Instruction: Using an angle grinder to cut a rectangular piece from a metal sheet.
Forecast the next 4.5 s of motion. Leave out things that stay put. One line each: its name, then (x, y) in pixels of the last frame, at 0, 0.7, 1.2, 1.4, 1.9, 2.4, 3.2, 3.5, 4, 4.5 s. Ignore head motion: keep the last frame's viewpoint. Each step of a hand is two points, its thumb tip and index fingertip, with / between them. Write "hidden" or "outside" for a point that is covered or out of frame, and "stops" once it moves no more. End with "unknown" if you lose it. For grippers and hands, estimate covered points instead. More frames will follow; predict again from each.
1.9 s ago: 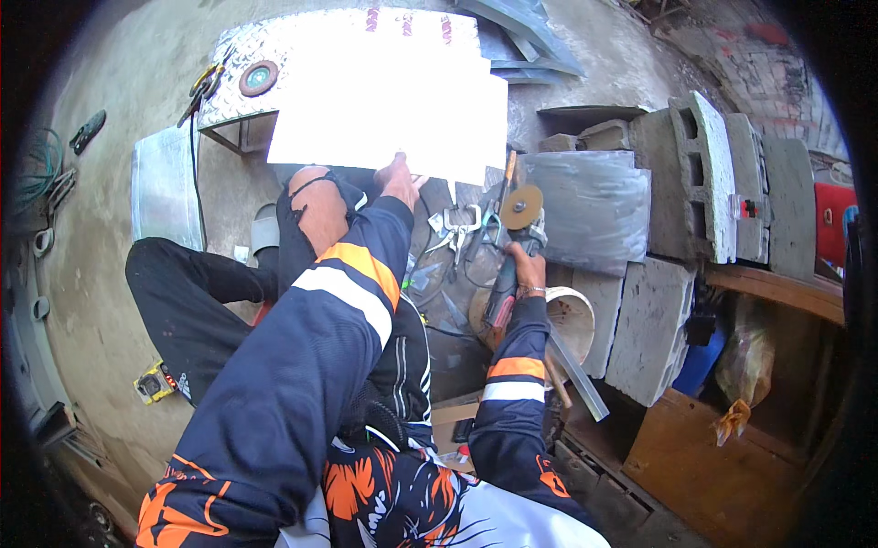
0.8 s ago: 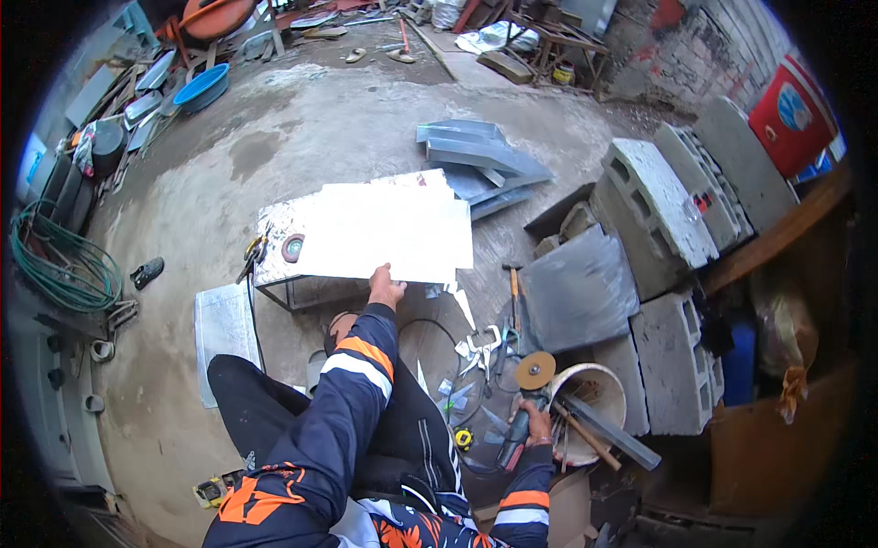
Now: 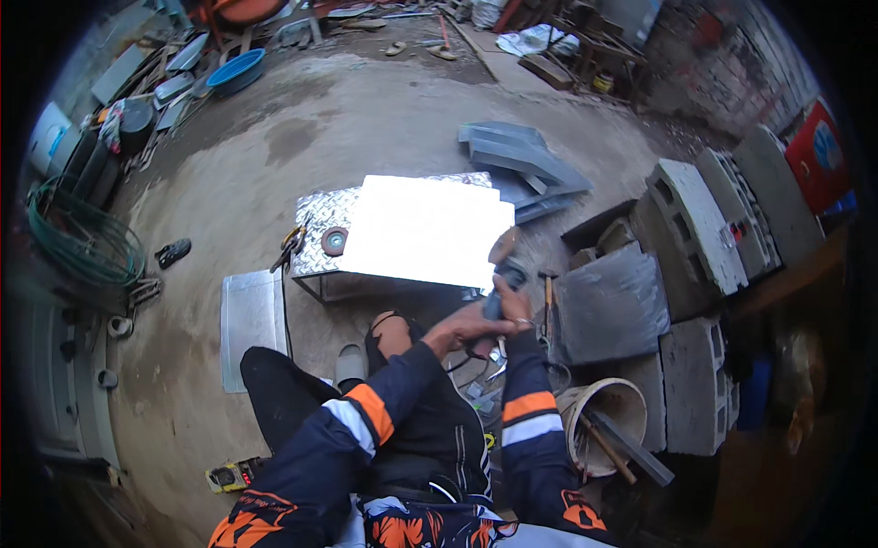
angle grinder: (499, 295) (396, 268) (417, 265) (396, 266) (422, 263) (405, 267) (436, 271) (448, 271) (467, 278) (527, 300)
metal sheet with notched corners: (428, 232) (428, 232) (448, 232) (433, 238) (506, 247) (591, 235) (609, 305) (606, 305) (618, 307) (618, 307)
left hand: (513, 329)/(511, 321) (419, 290)/(412, 290) (436, 287)/(430, 287) (416, 289)/(410, 289) (438, 285)/(437, 286) (425, 288)/(422, 288) (455, 293)/(449, 292) (466, 295)/(458, 294) (483, 300)/(475, 298) (524, 342)/(519, 305)
right hand: (496, 277)/(498, 295) (468, 282)/(463, 301) (512, 253)/(527, 260) (499, 260)/(514, 263) (570, 266)/(573, 263) (658, 207)/(659, 218) (648, 310)/(656, 310) (645, 304)/(652, 305) (619, 315)/(631, 317) (509, 329)/(512, 295)

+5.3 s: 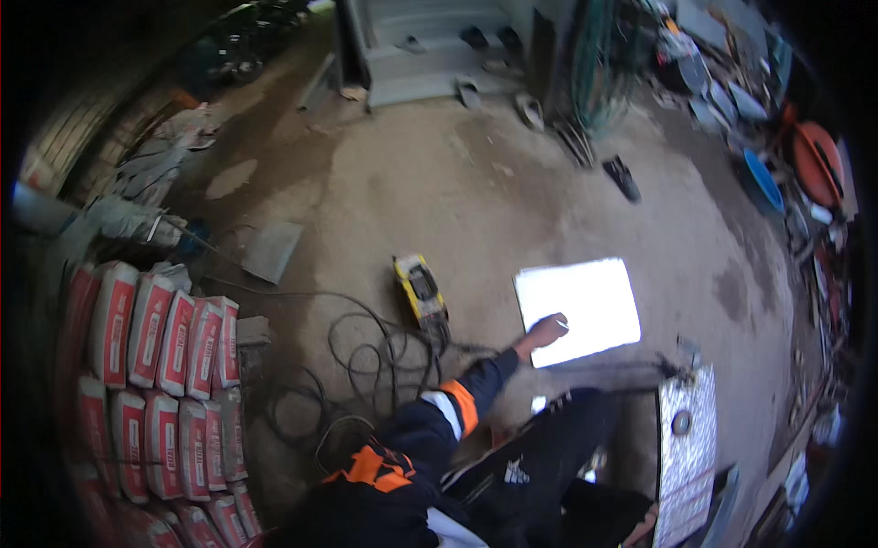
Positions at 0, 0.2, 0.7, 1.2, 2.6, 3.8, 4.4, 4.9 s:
rectangular metal sheet: (578, 311) (578, 311) (598, 341) (585, 322) (735, 389) (661, 498) (662, 522) (645, 503)
left hand: (566, 330)/(565, 324) (537, 368)/(538, 371) (557, 369)/(550, 375) (549, 344)/(538, 356) (712, 355)/(704, 362) (650, 456)/(640, 453) (658, 472)/(652, 466) (654, 446)/(642, 438)
right hand: (642, 485)/(643, 477) outside outside outside outside outside outside outside

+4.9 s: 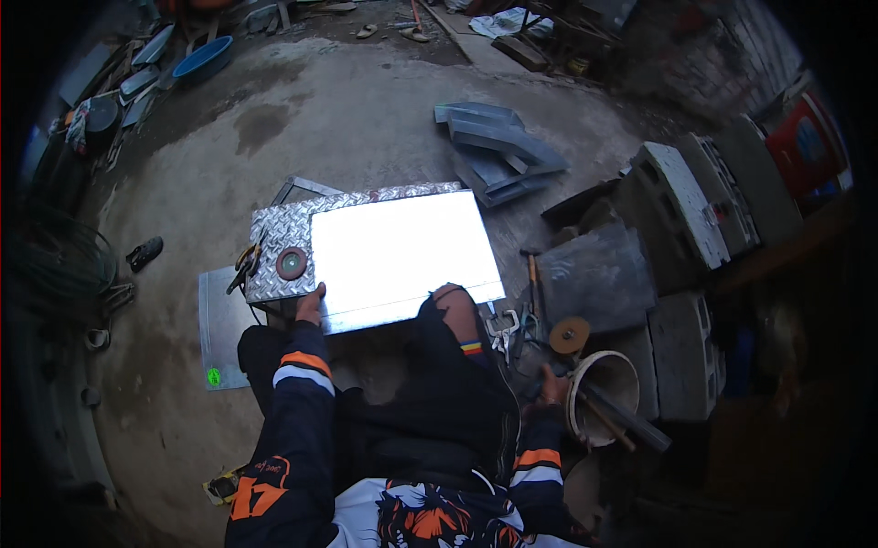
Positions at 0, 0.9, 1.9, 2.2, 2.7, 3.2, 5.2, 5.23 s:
angle grinder: (551, 369) (535, 345) (518, 344) (520, 344) (520, 342) stops
left hand: (324, 283)/(323, 293) (376, 314)/(381, 288) (379, 304)/(376, 281) (384, 303)/(378, 280) (385, 303)/(377, 280) (374, 303)/(380, 281) stops
right hand: (544, 365)/(554, 364) (520, 357)/(542, 352) (507, 353)/(529, 344) stops

